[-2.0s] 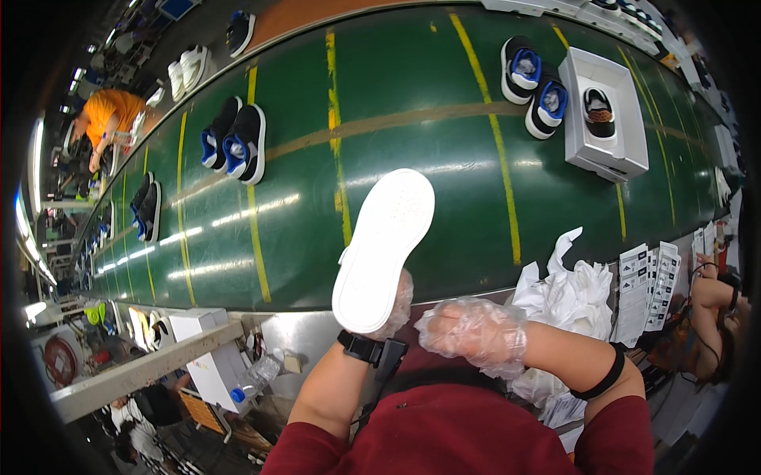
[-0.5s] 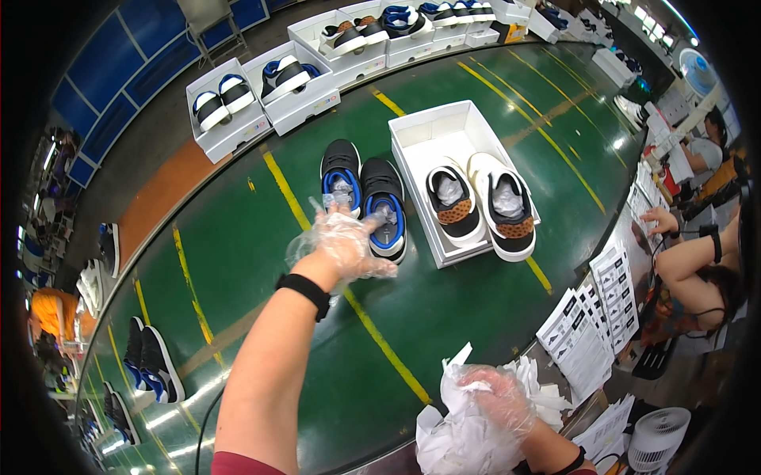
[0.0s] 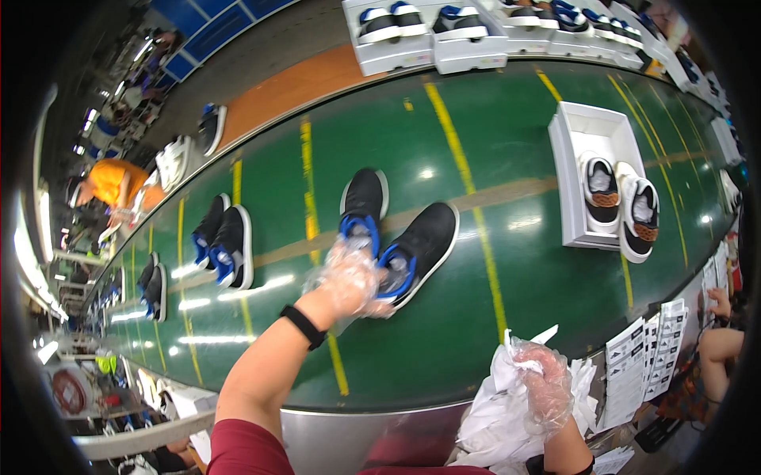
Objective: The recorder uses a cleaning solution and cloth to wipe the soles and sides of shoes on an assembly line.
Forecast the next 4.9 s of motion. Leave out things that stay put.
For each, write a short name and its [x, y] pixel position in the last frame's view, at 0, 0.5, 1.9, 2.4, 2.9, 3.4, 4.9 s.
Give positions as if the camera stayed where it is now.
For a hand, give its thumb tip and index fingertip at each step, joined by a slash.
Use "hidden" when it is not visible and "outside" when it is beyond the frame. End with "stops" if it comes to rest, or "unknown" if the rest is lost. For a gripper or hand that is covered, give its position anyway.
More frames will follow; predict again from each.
white wiping cloth: [518, 362] [447, 384] [317, 462] outside [264, 402] [298, 377] [242, 426]
black sneaker with blue lining: [421, 249] [357, 287] [349, 381] [324, 385] [315, 416] [317, 407] [271, 384]
black sneaker with blue lining: [363, 214] [273, 285] [269, 290] stops
left hand: [388, 312]/[377, 275] [337, 334]/[324, 312] [281, 399]/[304, 395] [260, 398]/[278, 394] [268, 415]/[283, 413] [258, 413]/[283, 412] [209, 404]/[232, 401]
right hand: [519, 377]/[516, 361] [460, 391]/[462, 371] outside/[314, 469] outside [289, 423]/[261, 408] [327, 400]/[307, 395] [279, 445]/[233, 436]

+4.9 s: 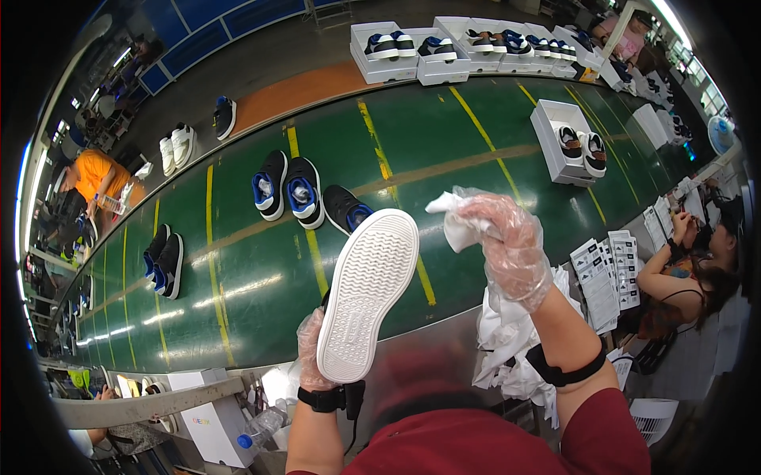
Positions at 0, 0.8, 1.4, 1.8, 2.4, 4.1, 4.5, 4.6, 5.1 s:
white wiping cloth: [457, 218] [440, 244] [419, 266] [363, 280] [461, 293] [367, 300] [339, 337] [339, 325] [362, 294]
black sneaker with blue lining: [365, 293] [355, 297] [388, 263] [411, 243] [425, 155] [423, 171] stops
black sneaker with blue lining: [347, 211] [347, 211] [347, 211] [347, 211] [347, 211] [371, 311] [373, 313] stops
left hand: [311, 311]/[339, 304] [314, 311]/[337, 300] [348, 268]/[367, 265] [382, 250]/[399, 253] [436, 184]/[419, 167] [348, 322]/[358, 317] [348, 332]/[361, 330] [348, 331]/[360, 331] [349, 323]/[358, 326]
right hand: [481, 231]/[462, 216] [459, 259]/[445, 242] [439, 274]/[423, 269] [390, 308]/[369, 297] [478, 312]/[462, 298] [378, 318]/[367, 294] [357, 355]/[330, 340] [368, 334]/[343, 322] [374, 313]/[357, 300]

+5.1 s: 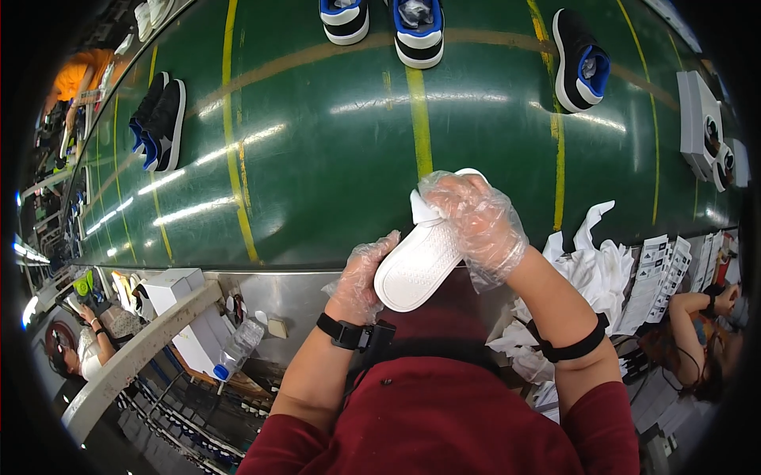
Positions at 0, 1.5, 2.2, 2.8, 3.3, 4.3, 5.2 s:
white wiping cloth: [427, 204] [477, 276] [500, 220] [550, 187] [502, 222] [500, 250] [484, 255]
black sneaker with blue lining: [430, 241] [439, 237] [448, 232] [461, 230] [466, 231] [476, 230] [469, 238]
left hand: [393, 234]/[404, 239] [399, 228]/[406, 235] [412, 220]/[424, 229] [424, 218]/[437, 224] [436, 215]/[448, 221] [440, 216]/[448, 225] [433, 224]/[447, 230]
right hand: [437, 237]/[417, 213] [490, 289]/[476, 269] [500, 241]/[506, 211] [555, 231]/[567, 209] [501, 236]/[507, 204] [493, 266]/[500, 243] [484, 293]/[491, 273]

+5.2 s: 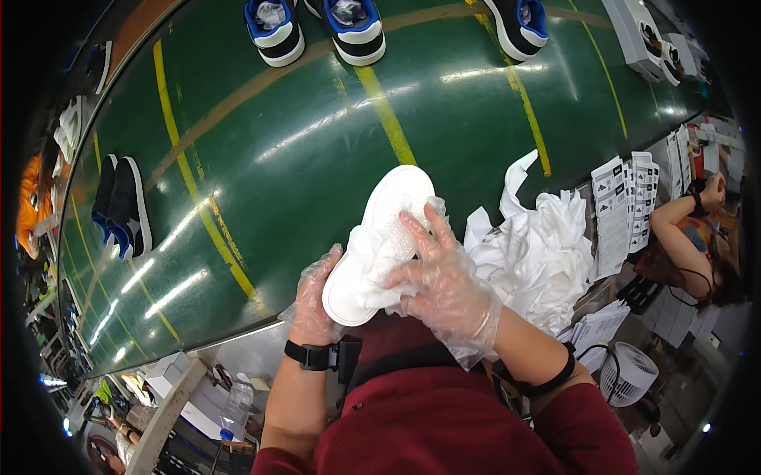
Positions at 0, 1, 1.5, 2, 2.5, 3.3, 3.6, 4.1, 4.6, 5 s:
white wiping cloth: [383, 264] [401, 251] [422, 223] [416, 206] [318, 292] [345, 192] [382, 180] [333, 362] [215, 281] [495, 226]
black sneaker with blue lining: [379, 246] [391, 240] [386, 243] [377, 246] [377, 249] [350, 262] [339, 252] [296, 221] [290, 223] [443, 65]
left hand: [333, 249]/[352, 248] [348, 237]/[358, 242] [343, 240]/[355, 243] [337, 246]/[348, 247] [328, 245]/[346, 246] [305, 269]/[318, 270] [294, 272]/[313, 261] [244, 255]/[275, 236] [222, 260]/[267, 241] [410, 89]/[402, 59]
right hand: [399, 298]/[393, 279] [411, 269]/[401, 236] [431, 248]/[420, 232] [420, 249]/[402, 230] [359, 309]/[327, 295] [368, 213]/[343, 205] [399, 193]/[379, 182] [355, 359]/[327, 360] [283, 308]/[225, 304] [499, 244]/[489, 227]

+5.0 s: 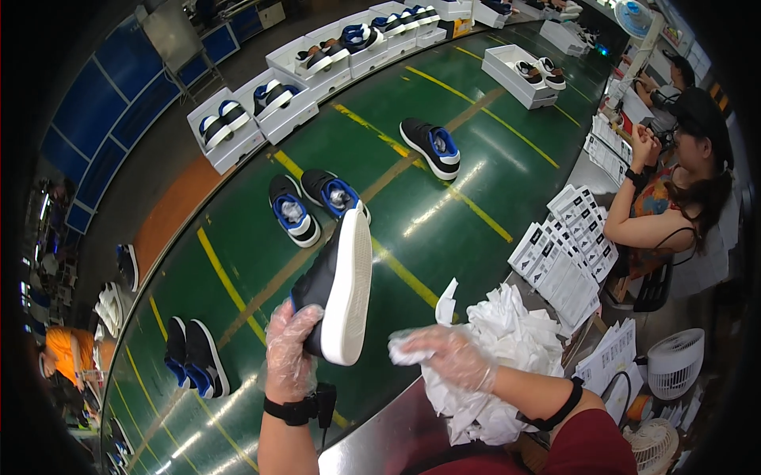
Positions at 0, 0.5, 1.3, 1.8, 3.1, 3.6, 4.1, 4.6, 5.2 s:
white wiping cloth: [408, 349] [462, 204] [391, 234] [315, 349] [227, 382] [285, 291] [283, 399] [223, 407] [353, 400]
black sneaker with blue lining: [430, 148] [430, 148] [375, 187] [279, 302] [278, 400] [268, 418] [244, 407] [229, 391] [277, 287]
black sneaker with blue lining: [334, 285] [379, 159] [342, 202] [255, 311] [216, 324] stops
black sneaker with blue lining: [294, 210] [294, 210] [273, 225] [208, 351] [189, 362] stops
black sneaker with blue lining: [334, 195] [334, 195] [311, 215] [234, 338] [218, 344] stops
left hand: [316, 310]/[315, 292] [400, 199]/[381, 167] [330, 250]/[313, 250] [255, 377]/[238, 372] [259, 414]/[269, 404] [243, 434]/[264, 420] [240, 407]/[259, 391] [229, 391]/[250, 381] [328, 318]/[311, 299]
right hand: [419, 357]/[401, 351] [466, 204]/[461, 171] [380, 219]/[389, 227] [301, 341]/[312, 341] [270, 398]/[236, 393] [306, 305]/[274, 294] [304, 410]/[268, 403] [257, 420]/[212, 415] [371, 409]/[343, 402]

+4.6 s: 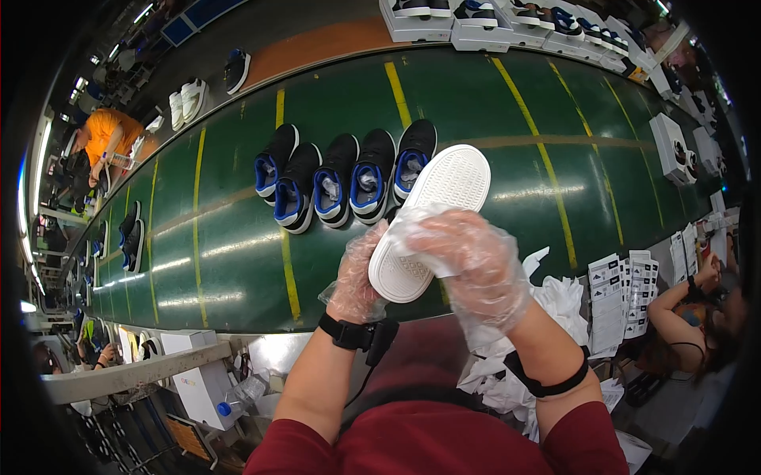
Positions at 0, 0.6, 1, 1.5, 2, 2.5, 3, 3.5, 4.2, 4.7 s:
white wiping cloth: [416, 235] [466, 291] [465, 270] [439, 222] [325, 335] [332, 332] [293, 317] [429, 222] [377, 313] [326, 331]
black sneaker with blue lining: [430, 222] [467, 162] [483, 174] stops
black sneaker with blue lining: [372, 176] [372, 176] [379, 163] [362, 254] [372, 270] [369, 266] [362, 288] [343, 288] [346, 266] [350, 268]
left hand: [372, 224]/[400, 225] [471, 214]/[462, 190] [388, 198]/[378, 183] [309, 265]/[330, 259] [333, 271]/[348, 270] [325, 267]/[343, 266] [342, 319]/[333, 298] [282, 304]/[298, 291] [296, 277]/[318, 270] [296, 278]/[333, 269]
right hand: [435, 264]/[410, 237] [474, 307]/[461, 288] [467, 281]/[463, 264] [443, 235]/[434, 212] [352, 361]/[318, 343] [369, 357]/[328, 347] [328, 351]/[292, 339] [446, 233]/[425, 213] [394, 325]/[371, 310] [349, 328]/[313, 317]

